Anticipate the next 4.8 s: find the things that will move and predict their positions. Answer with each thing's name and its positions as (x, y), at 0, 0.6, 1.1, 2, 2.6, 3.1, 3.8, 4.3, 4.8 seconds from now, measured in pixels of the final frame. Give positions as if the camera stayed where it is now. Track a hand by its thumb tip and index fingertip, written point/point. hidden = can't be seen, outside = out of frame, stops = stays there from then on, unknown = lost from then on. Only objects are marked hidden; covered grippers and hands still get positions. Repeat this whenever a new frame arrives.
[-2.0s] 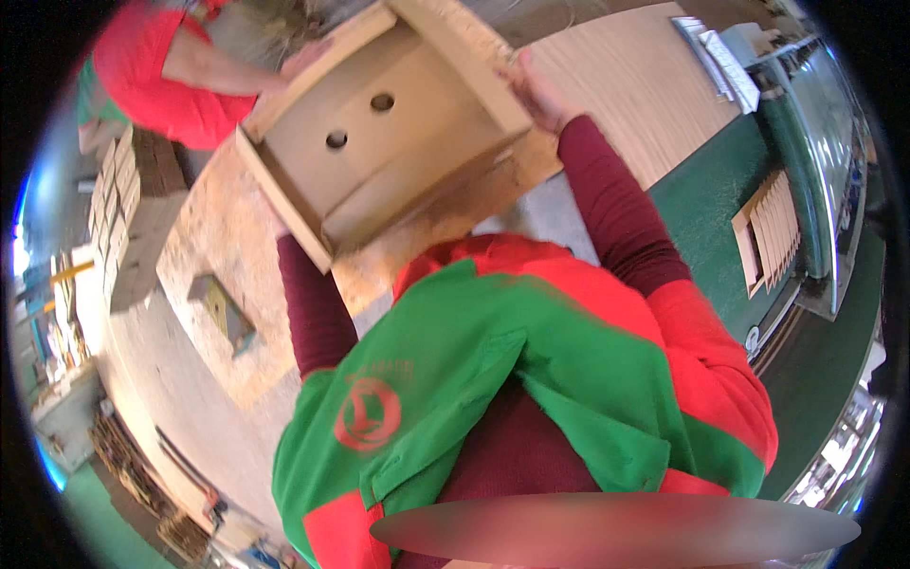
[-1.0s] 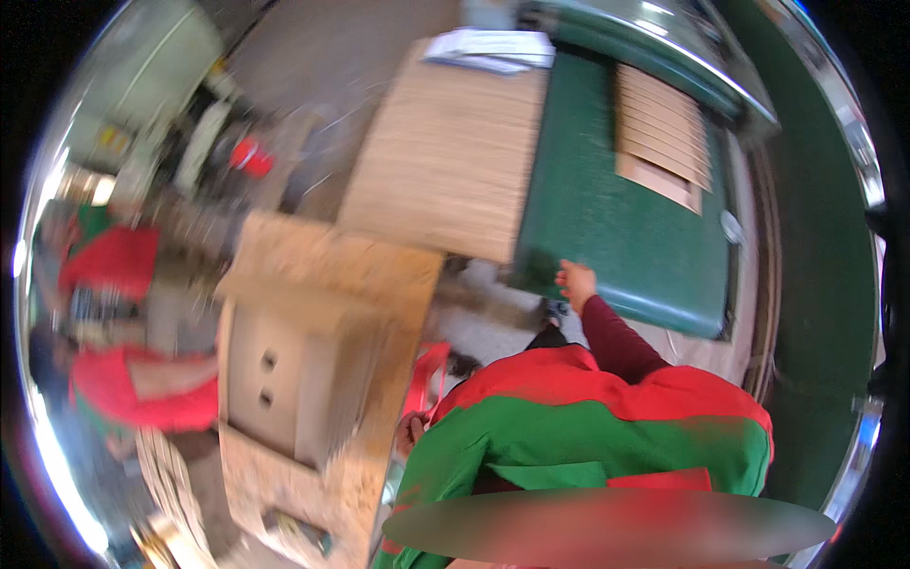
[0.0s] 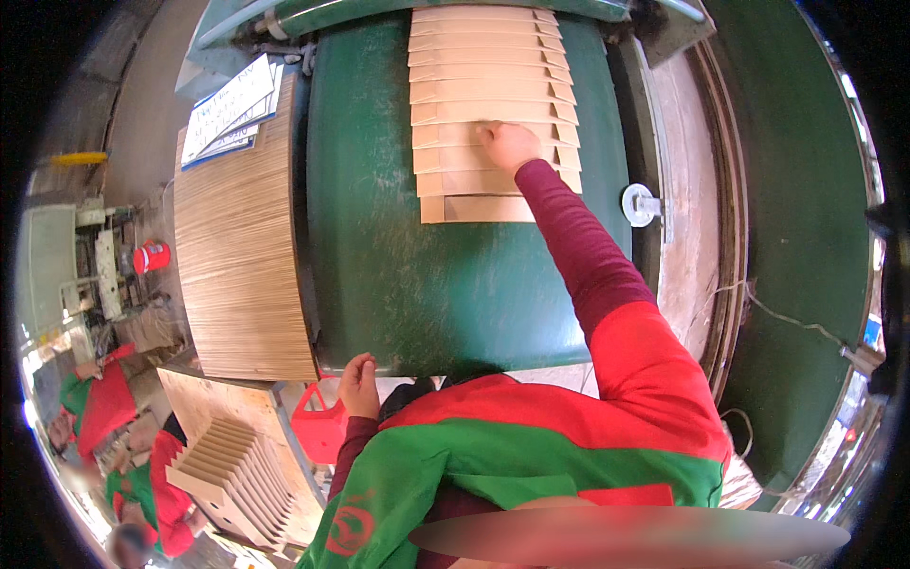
stack of folded cardboard lids: (492, 117) (492, 117) (483, 116) (398, 362) (421, 246) (417, 278) (243, 429) (210, 436) (229, 442)
left hand: (367, 363)/(367, 358) (379, 357)/(379, 353) (382, 371)/(381, 367) (407, 407)/(415, 389) (431, 190)/(445, 187) (412, 255)/(424, 245) (314, 498)/(314, 491) (276, 492)/(275, 487) (288, 492)/(284, 485)
right hand: (479, 134)/(491, 129) (467, 73)/(484, 63) (475, 64)/(484, 47) (406, 276)/(434, 216) (431, 161)/(462, 140) (476, 235)/(463, 163) (288, 454)/(275, 426) (236, 512)/(232, 487) (249, 505)/(254, 475)

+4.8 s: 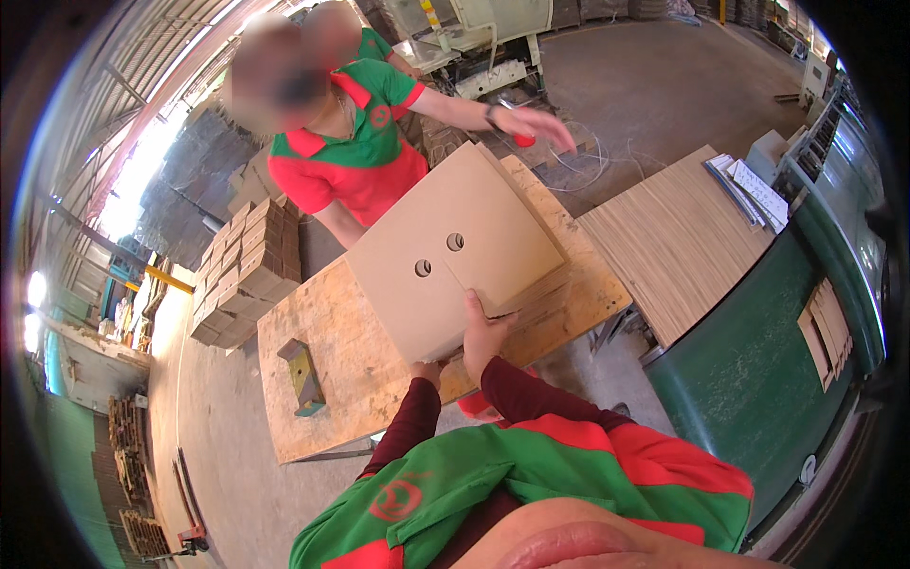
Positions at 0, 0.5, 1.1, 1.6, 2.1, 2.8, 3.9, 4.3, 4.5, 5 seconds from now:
stack of folded cardboard lids: (452, 253) (465, 255) (480, 246) (422, 62) (422, 62) (422, 62) hidden hidden hidden hidden
stack of folded cardboard lids: (826, 333) (826, 333) (826, 333) (826, 333) (826, 333) (826, 333) (826, 333) (826, 333) (826, 333) (811, 344)
left hand: (431, 343)/(432, 335) (422, 396)/(423, 398) (448, 396)/(450, 396) (467, 386)/(470, 390) (609, 355)/(605, 349) (677, 324)/(650, 277) (657, 330)/(642, 280) unknown
right hand: (474, 294)/(507, 296) (489, 286)/(511, 290) (496, 267)/(496, 283) (505, 312)/(511, 314) (723, 388)/(717, 393) (793, 357)/(809, 353) (823, 309)/(829, 313) (821, 310)/(824, 318) (826, 301)/(833, 302) (827, 300)/(833, 300)

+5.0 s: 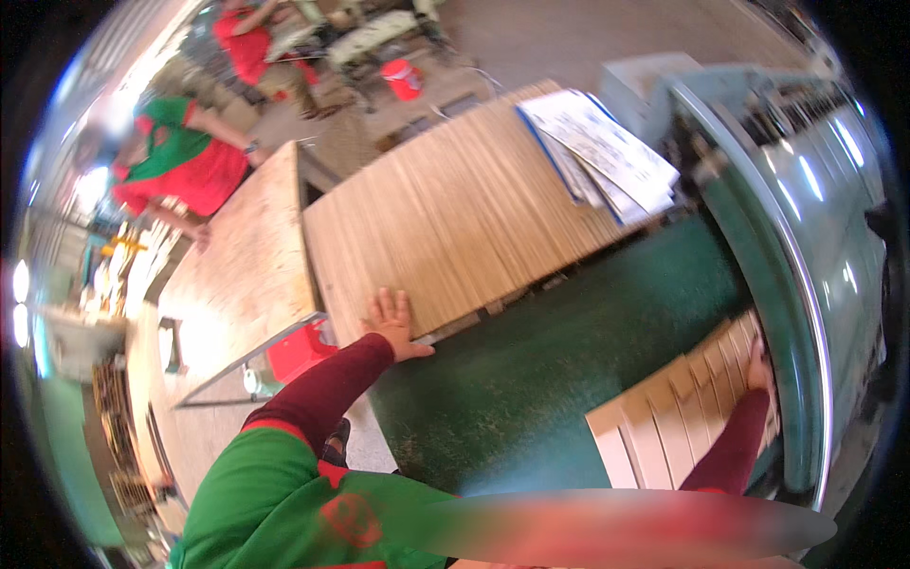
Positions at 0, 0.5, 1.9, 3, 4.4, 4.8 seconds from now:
stack of folded cardboard lids: (680, 415) (661, 426) (470, 518) (438, 518) (174, 258) (181, 271)
left hand: (428, 354)/(398, 293) (429, 348)/(401, 287) (502, 518)/(513, 506) (474, 496)/(490, 485) (225, 355)/(227, 351) (261, 330)/(268, 324)
right hand: (758, 339)/(774, 339) (726, 358)/(748, 360) (617, 456)/(647, 461) (513, 510)/(555, 497) (227, 300)/(218, 282) (254, 329)/(248, 314)

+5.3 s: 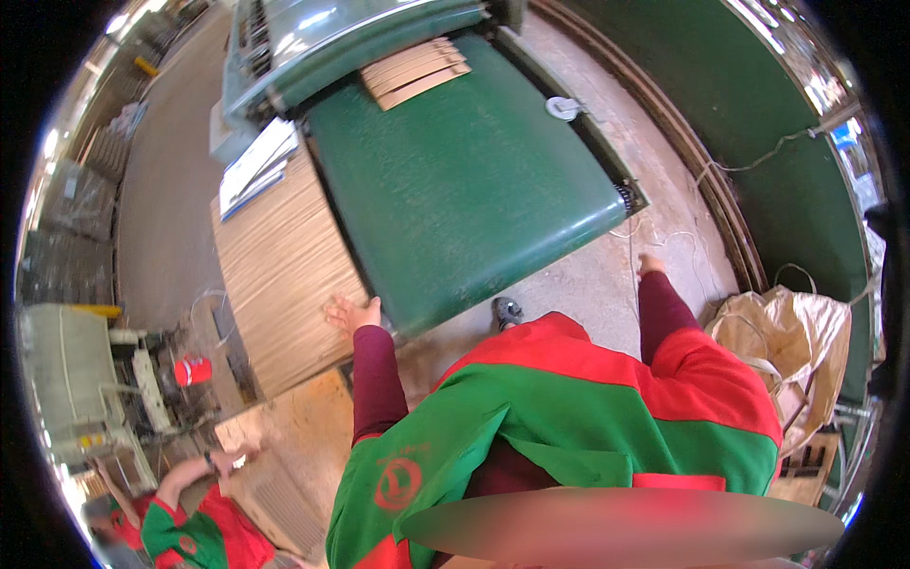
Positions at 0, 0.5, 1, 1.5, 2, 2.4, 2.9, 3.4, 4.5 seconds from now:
right hand: (634, 269)/(637, 258) (593, 312)/(595, 311) (555, 290)/(557, 287) (561, 340)/(564, 340) (565, 326)/(571, 331) (574, 260)/(576, 260) (434, 151)/(436, 131) (409, 108)/(421, 90) (393, 74)/(407, 78)

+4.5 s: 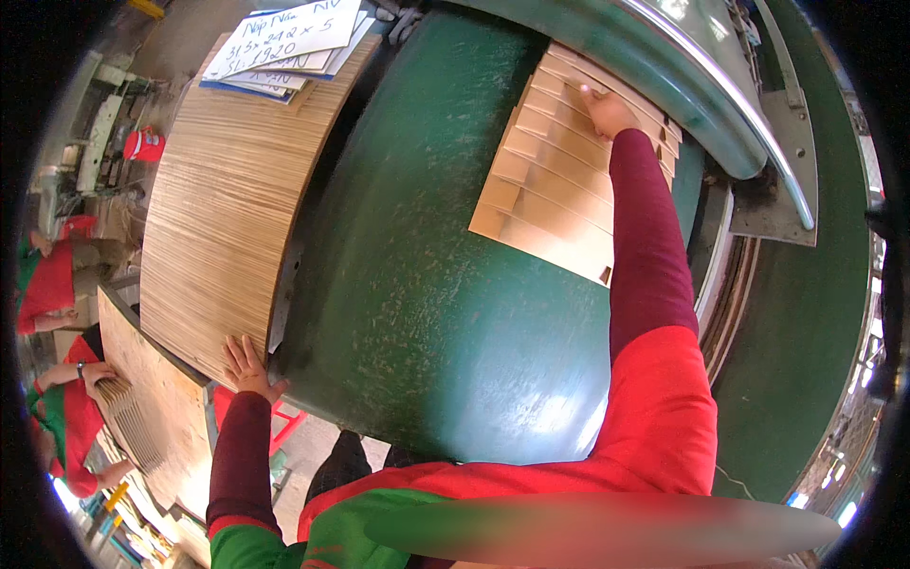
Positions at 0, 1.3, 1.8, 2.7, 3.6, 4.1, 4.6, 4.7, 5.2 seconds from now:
stack of folded cardboard lids: (573, 164) (569, 182) (548, 214) (381, 458) (395, 468) (397, 470) (358, 473) (284, 486) (79, 442)
left hand: (284, 387)/(241, 335) (302, 382)/(258, 335) (298, 366)/(251, 334) (412, 462)/(432, 451) (467, 374)/(483, 362) (428, 384)/(439, 376) (255, 416)/(267, 403) (223, 440)/(231, 427) (161, 488)/(161, 473)
right hand: (581, 91)/(588, 109) (600, 77)/(621, 79) (577, 114)/(602, 106) (455, 311)/(491, 279) (438, 399)/(489, 328) (462, 392)/(481, 343) (431, 425)/(463, 383) (358, 466)/(381, 418) (82, 464)/(76, 448)

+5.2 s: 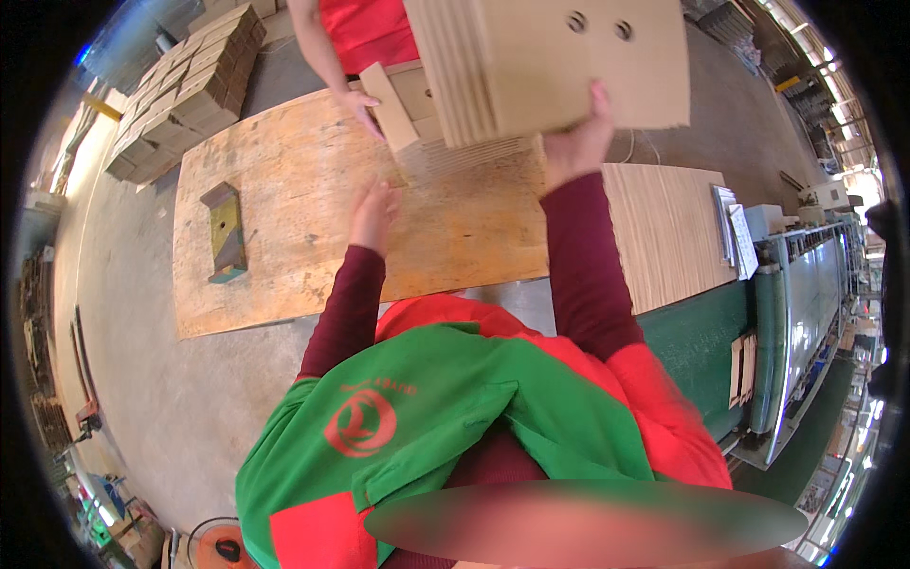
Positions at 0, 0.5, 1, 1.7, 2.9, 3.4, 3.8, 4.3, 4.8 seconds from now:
stack of folded cardboard lids: (555, 60) (462, 72) (453, 64) (484, 56) hidden outside outside hidden hidden
left hand: (381, 184)/(377, 174) (378, 102)/(383, 106) (387, 106)/(387, 103) (439, 38)/(366, 34) (632, 286)/(629, 241) (655, 298)/(642, 259) unknown
right hand: (599, 84)/(583, 67) (486, 91)/(482, 99) (453, 101)/(469, 113) (583, 303)/(583, 301) (618, 430)/(634, 450) (599, 437)/(625, 455) (593, 440)/(619, 459) unknown

